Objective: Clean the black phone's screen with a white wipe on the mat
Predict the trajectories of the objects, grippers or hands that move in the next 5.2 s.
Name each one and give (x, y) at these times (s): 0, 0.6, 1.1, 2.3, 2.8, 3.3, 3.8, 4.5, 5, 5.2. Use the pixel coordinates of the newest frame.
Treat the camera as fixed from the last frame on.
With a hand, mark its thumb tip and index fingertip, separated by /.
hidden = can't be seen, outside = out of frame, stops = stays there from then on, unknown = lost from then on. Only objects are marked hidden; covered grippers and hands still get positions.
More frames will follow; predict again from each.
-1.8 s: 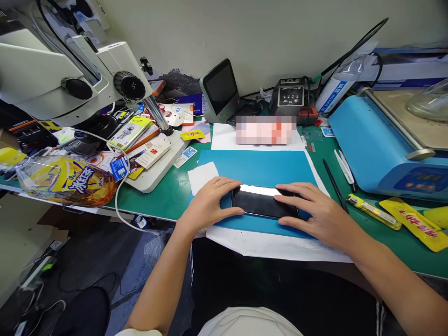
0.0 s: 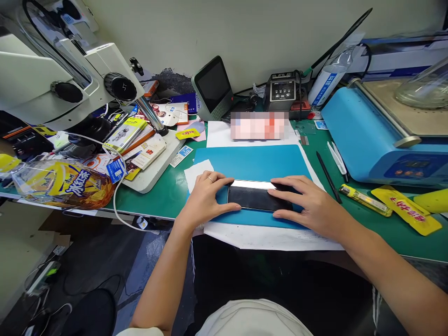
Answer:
left hand: (240, 205)/(237, 181) (240, 204)/(237, 181) (239, 204)/(236, 181) (239, 209)/(236, 192) (247, 215)/(244, 194) (251, 212)/(247, 192) (249, 211)/(244, 192) (265, 216)/(259, 195) (265, 219)/(259, 198) (269, 219)/(263, 197)
right hand: (276, 210)/(266, 193) (276, 211)/(266, 192) (276, 210)/(267, 191) (277, 219)/(275, 187) (275, 218)/(273, 185) stops

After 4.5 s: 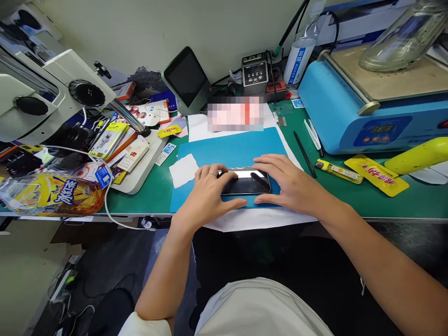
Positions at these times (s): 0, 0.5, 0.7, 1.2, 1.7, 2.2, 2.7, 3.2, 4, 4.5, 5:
white wipe: (183, 170) (183, 170) (183, 170) (183, 170) (183, 170) (189, 166) (221, 179) (225, 175) (225, 181) (226, 178) (228, 177)
left hand: (245, 198)/(239, 180) (245, 200)/(239, 182) (249, 200)/(243, 181) (263, 202)/(256, 180) (243, 190)/(244, 163) (191, 173)/(194, 173) (228, 195)/(233, 186) (233, 191)/(236, 177) (231, 199)/(238, 181) (234, 196)/(239, 177) (236, 197)/(240, 179)
right hand: (254, 201)/(249, 168) (254, 200)/(249, 168) (254, 200)/(250, 168) (255, 195)/(254, 151) (254, 197)/(253, 153) (254, 201)/(253, 155) stops

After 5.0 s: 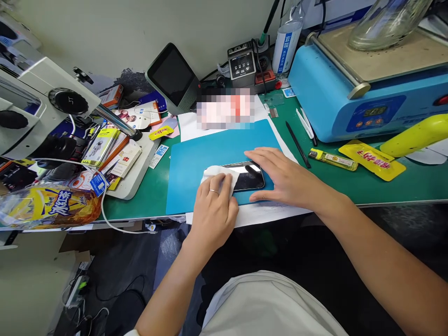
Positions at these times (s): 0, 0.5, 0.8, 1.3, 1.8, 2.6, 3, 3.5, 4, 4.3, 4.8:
white wipe: (221, 175) (229, 170) (233, 170) (234, 172) (235, 174) (243, 163) (240, 166) (247, 169) (230, 182) (239, 171) (239, 165)
left hand: (229, 194)/(233, 175) (240, 191)/(247, 174) (243, 194)/(252, 177) (242, 197)/(252, 179) (241, 199)/(252, 180) (255, 186)/(259, 168) (260, 190)/(259, 170) (263, 197)/(265, 176) (247, 211)/(247, 186) (256, 193)/(257, 174) (257, 186)/(257, 167)
right hand: (249, 201)/(242, 153) (251, 201)/(246, 146) (255, 200)/(246, 147) (265, 194)/(246, 147) (270, 194)/(246, 148) (266, 192)/(248, 147) (263, 193)/(247, 147) (264, 191)/(248, 148) (268, 193)/(248, 147) (273, 191)/(249, 147) (272, 190)/(248, 148)

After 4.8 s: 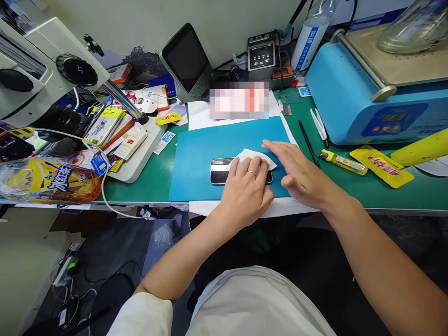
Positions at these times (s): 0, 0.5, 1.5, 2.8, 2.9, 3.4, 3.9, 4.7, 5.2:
white wipe: (253, 158) (254, 157) (218, 166) (208, 164) (209, 163) (217, 168) (218, 166) (221, 163) (222, 163)
left hand: (267, 181)/(267, 163) (264, 178)/(265, 161) (229, 186)/(230, 166) (223, 179)/(221, 167) (223, 175)/(221, 166) (230, 187)/(232, 172) (227, 184)/(233, 169) (228, 181)/(237, 168) (228, 182)/(238, 167)

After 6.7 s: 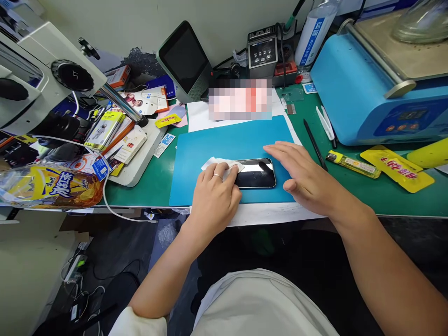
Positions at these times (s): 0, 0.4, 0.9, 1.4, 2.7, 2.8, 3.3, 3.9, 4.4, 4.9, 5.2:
white wipe: (221, 165) (223, 169) (253, 177) (255, 165) (254, 171) (253, 172) (254, 174) (255, 171) (255, 171) (256, 172) (258, 167)
left hand: (231, 182)/(238, 168) (232, 188)/(238, 171) (260, 203)/(272, 186) (259, 188)/(269, 171) (253, 186)/(259, 168) (252, 187)/(257, 169) (251, 186)/(259, 168) (255, 185)/(261, 167) (256, 186)/(260, 169) (257, 187)/(261, 171) (257, 182)/(261, 165)
right hand: (285, 191)/(262, 149) (289, 190)/(262, 149) (293, 190)/(262, 149) (295, 190)/(262, 149) (291, 190)/(262, 150) stops

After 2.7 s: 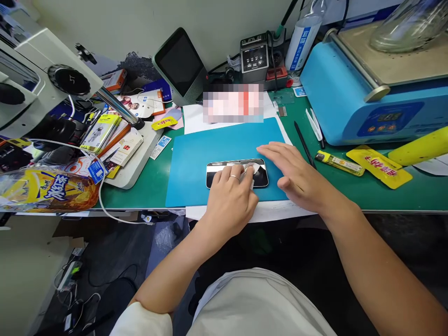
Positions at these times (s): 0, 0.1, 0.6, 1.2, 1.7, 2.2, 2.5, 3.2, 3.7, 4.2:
white wipe: (248, 170) (247, 171) (247, 173) (248, 170) (248, 170) (250, 171) (251, 166) (251, 162) (261, 165) (259, 170)
left hand: (247, 185)/(252, 167) (245, 186)/(251, 168) (245, 185)/(252, 168) (249, 184)/(255, 166) (249, 185)/(253, 169) (250, 185)/(254, 170) (251, 181)/(255, 164) (252, 178)/(255, 161) (261, 179)/(261, 162) (256, 185)/(259, 167)

